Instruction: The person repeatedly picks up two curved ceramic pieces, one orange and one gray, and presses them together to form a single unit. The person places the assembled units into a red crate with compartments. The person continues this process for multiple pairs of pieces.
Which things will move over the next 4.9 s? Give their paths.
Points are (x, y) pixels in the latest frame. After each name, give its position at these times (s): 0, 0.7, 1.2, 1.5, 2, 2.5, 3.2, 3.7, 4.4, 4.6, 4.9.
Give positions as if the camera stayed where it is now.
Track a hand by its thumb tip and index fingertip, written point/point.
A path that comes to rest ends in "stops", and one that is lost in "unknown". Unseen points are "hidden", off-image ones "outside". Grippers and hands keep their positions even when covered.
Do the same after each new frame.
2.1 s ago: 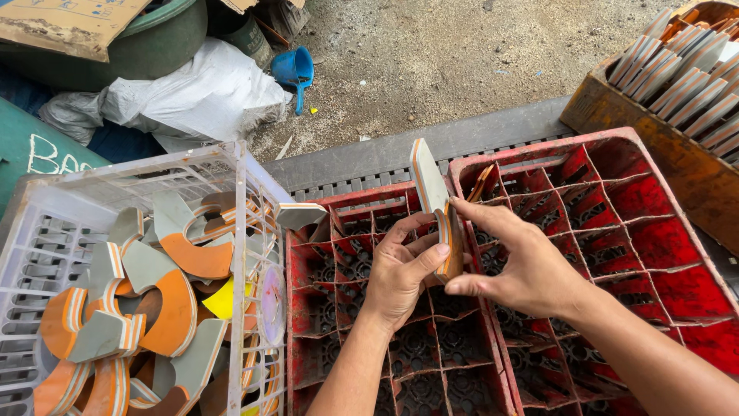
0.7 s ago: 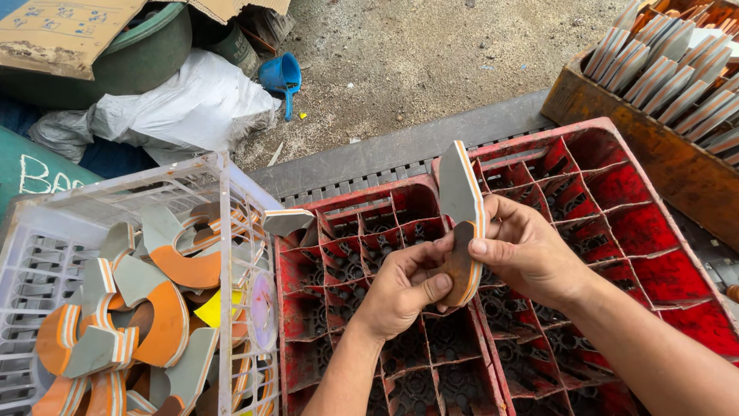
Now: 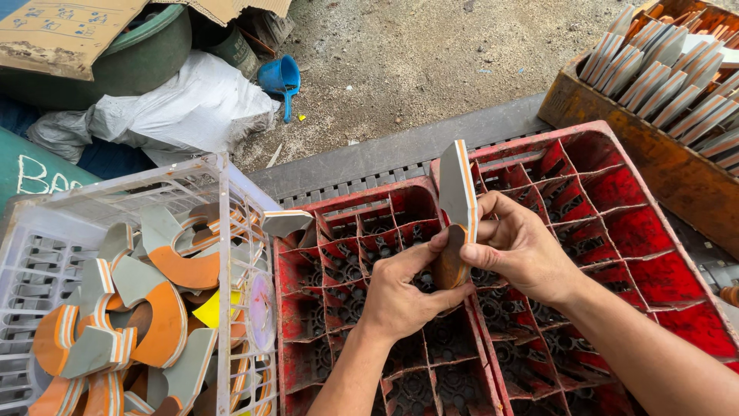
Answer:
curved gray and orange layered piece: (458, 217) (455, 220) (456, 225) (454, 222) (479, 243) (458, 233) (471, 207) (505, 143) (452, 210) (451, 210) (464, 172)
left hand: (468, 289)/(449, 243) (460, 266)/(452, 259) (467, 274)/(447, 284) (466, 268)/(446, 279) (474, 281)/(465, 255) (464, 275)/(467, 267) (456, 267)/(452, 261) (439, 241)/(440, 246) (433, 245)/(434, 249) (434, 245)/(437, 252) (426, 237)/(433, 241)
right hand: (471, 249)/(471, 226) (472, 234)/(460, 223) (473, 229)/(459, 230) (463, 234)/(458, 215) (458, 258)/(448, 236) (452, 253)/(441, 226) (473, 220)/(474, 211) (507, 165)/(509, 145) (481, 185)/(456, 181) (471, 182)/(452, 180) (495, 155)/(474, 144)

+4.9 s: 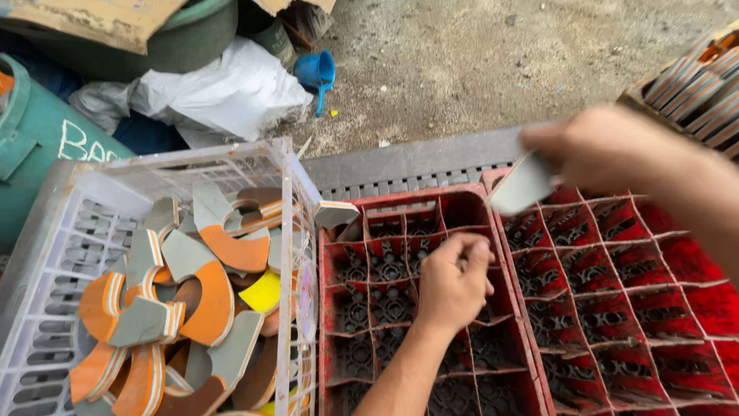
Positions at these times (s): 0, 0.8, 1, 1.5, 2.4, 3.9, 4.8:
curved gray and orange layered piece: (525, 183) (540, 228) (543, 230) (537, 239) (529, 241) (537, 239) (516, 234)
thin curved orange-brown piece: hidden (508, 258) (507, 260) (506, 251) (513, 264) (515, 262) (489, 264)
left hand: (486, 245)/(490, 249) (512, 267)/(500, 256) (511, 266)/(500, 253) (521, 272)/(510, 257) (519, 275)/(514, 264) (521, 288)/(514, 259) (493, 285)/(484, 243)
right hand: (562, 169)/(540, 155) (534, 236)/(516, 214) (535, 241)/(516, 218) (518, 256)/(513, 243) (515, 259)/(509, 242) (519, 257)/(520, 227) (522, 251)/(516, 239)

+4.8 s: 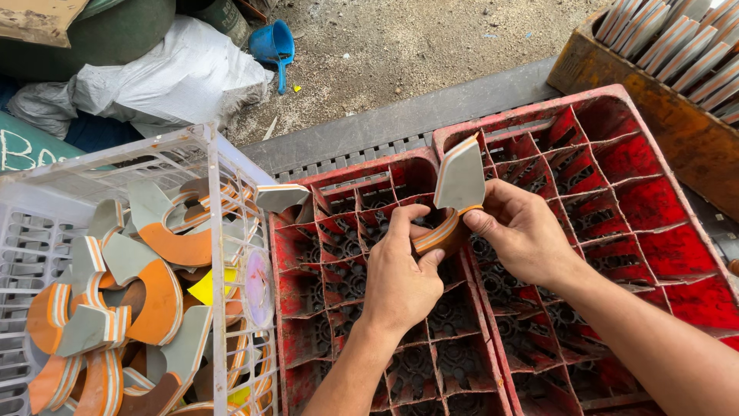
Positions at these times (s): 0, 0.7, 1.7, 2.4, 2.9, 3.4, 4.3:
curved gray and orange layered piece: (458, 199) (475, 226) (488, 201) (471, 201) (475, 198) (455, 202) (167, 210)
thin curved orange-brown piece: (436, 232) (465, 252) (463, 241) (450, 235) hidden hidden (171, 247)
left hand: (438, 254)/(427, 211) (477, 265)/(482, 252) (484, 255)/(489, 243) (458, 246)/(439, 220) (489, 272)/(462, 233) (478, 265)/(444, 233) (466, 260)/(426, 235)
right hand: (466, 216)/(462, 204) (488, 225)/(458, 206) (489, 229)/(453, 207) (464, 222)/(442, 218) (488, 220)/(452, 216) (465, 223)/(459, 220) (172, 147)/(198, 151)

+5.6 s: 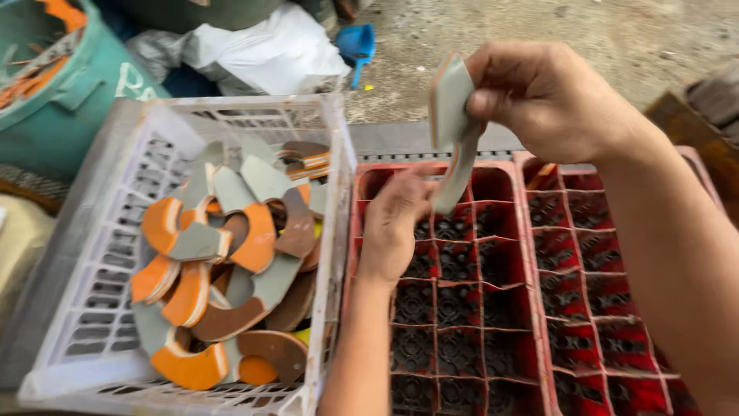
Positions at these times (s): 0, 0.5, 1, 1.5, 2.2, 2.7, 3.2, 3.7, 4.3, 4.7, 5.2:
curved gray and orange layered piece: (455, 129) (467, 187) (465, 186) (488, 215) (589, 207) (562, 208) (555, 208) (551, 208) (549, 209) (539, 211) (554, 203)
thin curved orange-brown piece: (542, 176) (541, 174) (567, 164) (500, 239) (523, 231) (527, 225) (528, 225) (528, 227) (527, 227) (524, 233) (515, 233)
left hand: (422, 186)/(436, 171) (474, 201)/(476, 177) (467, 195)/(480, 183) (502, 224)/(514, 224) (535, 239)/(530, 226) (540, 241)/(529, 222) (540, 243)/(530, 226) (540, 243)/(535, 230) (540, 242)/(535, 229) (537, 244)/(535, 237) (520, 251)/(511, 207)
right hand: (472, 104)/(458, 97) (566, 167)/(553, 165) (585, 138)/(572, 123) (514, 251)/(517, 216) (564, 224)/(545, 205) (543, 228)/(539, 216) (539, 226)/(533, 215) (539, 229)/(532, 214) (537, 229)/(530, 219) (530, 227)/(526, 216) (553, 221)/(545, 202)

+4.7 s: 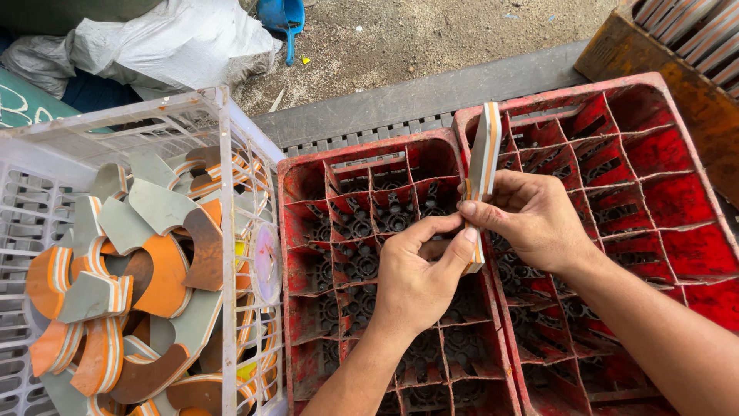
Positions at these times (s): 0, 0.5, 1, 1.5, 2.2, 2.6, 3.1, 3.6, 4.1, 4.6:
curved gray and orange layered piece: (482, 185) (496, 174) (516, 191) (504, 204) (481, 201) (470, 198) (478, 189) (462, 186) (480, 185) (492, 197)
thin curved orange-brown piece: (466, 214) (457, 216) (488, 222) (472, 222) (466, 250) hidden hidden hidden hidden (480, 229)
left hand: (473, 231)/(474, 220) (458, 241)/(438, 193) (500, 256)/(501, 239) (494, 250)/(491, 235) (495, 264)/(500, 259) (476, 249)/(474, 242) (493, 270)/(477, 209) (482, 258)/(459, 232) (471, 238)/(463, 224) (487, 247)/(492, 238)
right hand: (468, 208)/(465, 195) (491, 197)/(481, 176) (513, 213)/(484, 191) (474, 223)/(469, 206) (496, 210)/(480, 202) (481, 217)/(483, 210) (500, 222)/(504, 216) (480, 207)/(490, 205) (489, 206)/(488, 196) (500, 226)/(472, 183)

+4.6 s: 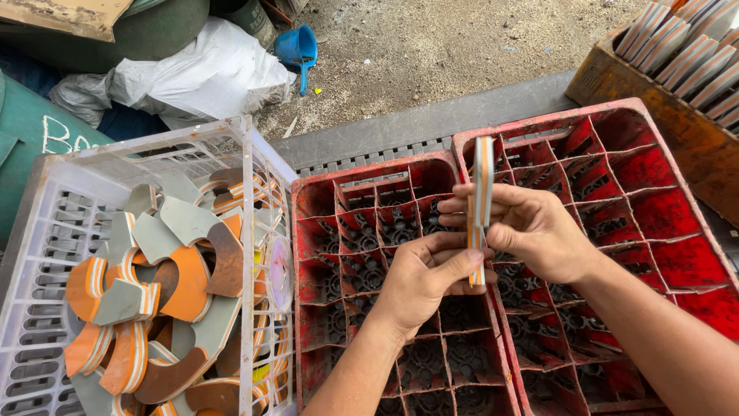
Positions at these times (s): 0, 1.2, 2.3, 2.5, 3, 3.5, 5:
curved gray and orange layered piece: (480, 208) (438, 197) (447, 202) (451, 203) (451, 204) (450, 205) (538, 241)
thin curved orange-brown piece: (471, 237) (437, 226) (449, 240) (450, 241) (451, 242) (450, 242) (522, 293)
thin curved orange-brown piece: hidden (463, 148) (466, 233) (465, 233) (463, 234) (461, 236) (564, 301)
left hand: (477, 253)/(483, 246) (440, 220)/(451, 216) (452, 228)/(458, 215) (455, 230)/(459, 217) (455, 232)/(460, 220) (459, 237)/(461, 221) (546, 295)/(556, 278)
right hand: (487, 233)/(463, 195) (487, 132)/(462, 127) (464, 220)/(459, 203) (462, 218)/(457, 203) (462, 219)/(457, 206) (461, 218)/(456, 206) (562, 250)/(522, 237)

